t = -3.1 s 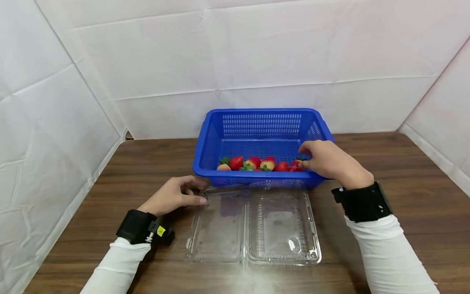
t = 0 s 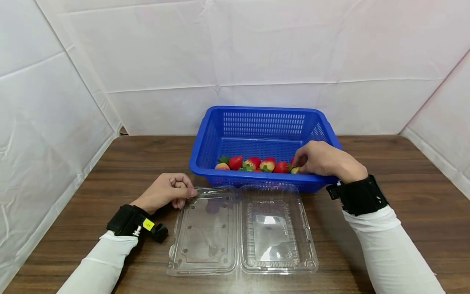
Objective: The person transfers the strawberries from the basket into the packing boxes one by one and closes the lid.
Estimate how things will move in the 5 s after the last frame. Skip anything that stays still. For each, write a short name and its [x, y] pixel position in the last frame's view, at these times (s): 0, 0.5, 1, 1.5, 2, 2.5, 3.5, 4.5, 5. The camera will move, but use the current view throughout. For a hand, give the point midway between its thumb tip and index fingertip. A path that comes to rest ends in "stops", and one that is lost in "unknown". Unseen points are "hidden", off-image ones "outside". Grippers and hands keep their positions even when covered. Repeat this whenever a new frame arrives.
large red and yellow strawberry: [296, 170] [299, 166] [301, 169] [303, 166] [299, 165] [290, 173] [268, 215] [258, 244] [257, 247]
right hand: [296, 169] [296, 163] [298, 167] [299, 164] [296, 164] [283, 175] [263, 218] [265, 238] [265, 240]

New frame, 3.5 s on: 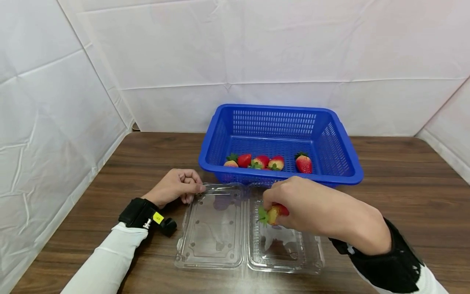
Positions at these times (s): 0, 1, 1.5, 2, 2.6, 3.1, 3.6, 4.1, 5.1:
large red and yellow strawberry: [276, 213] [265, 242] [265, 245] [264, 247] [265, 246] [266, 242] [273, 230] stops
right hand: [271, 217] [273, 237] [273, 238] [274, 235] [273, 243] [271, 235] [269, 206] [279, 174] [297, 158]

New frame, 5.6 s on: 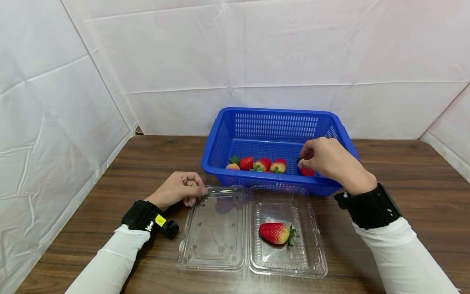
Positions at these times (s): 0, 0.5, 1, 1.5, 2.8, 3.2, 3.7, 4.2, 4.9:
small round red strawberry: hidden hidden hidden hidden hidden hidden [310, 171] [306, 168] [303, 162]
red strawberry with green leaves: [306, 168] [302, 165] [302, 165] [299, 162] stops
right hand: [300, 162] [301, 170] [302, 174] [300, 175] [302, 175] [301, 174] [303, 166] [300, 162] [295, 160]

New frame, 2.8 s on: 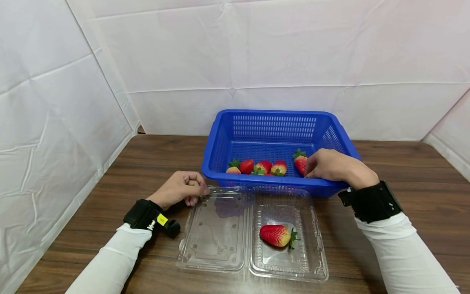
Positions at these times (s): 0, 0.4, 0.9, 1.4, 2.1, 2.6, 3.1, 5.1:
small round red strawberry: hidden hidden [312, 172] [309, 169] [306, 163] [302, 172] [293, 191] [267, 238]
right hand: [304, 177] [303, 175] [304, 167] [302, 163] [298, 162] [292, 173] [284, 195] [270, 242]

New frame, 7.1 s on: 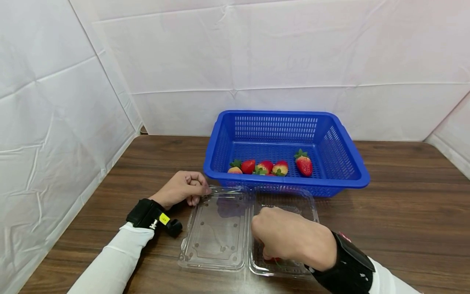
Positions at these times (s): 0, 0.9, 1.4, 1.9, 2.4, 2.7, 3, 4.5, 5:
right hand: [271, 248] [268, 247] [270, 243] [267, 234] [265, 215] [263, 210] [260, 200] [294, 165] [296, 162]

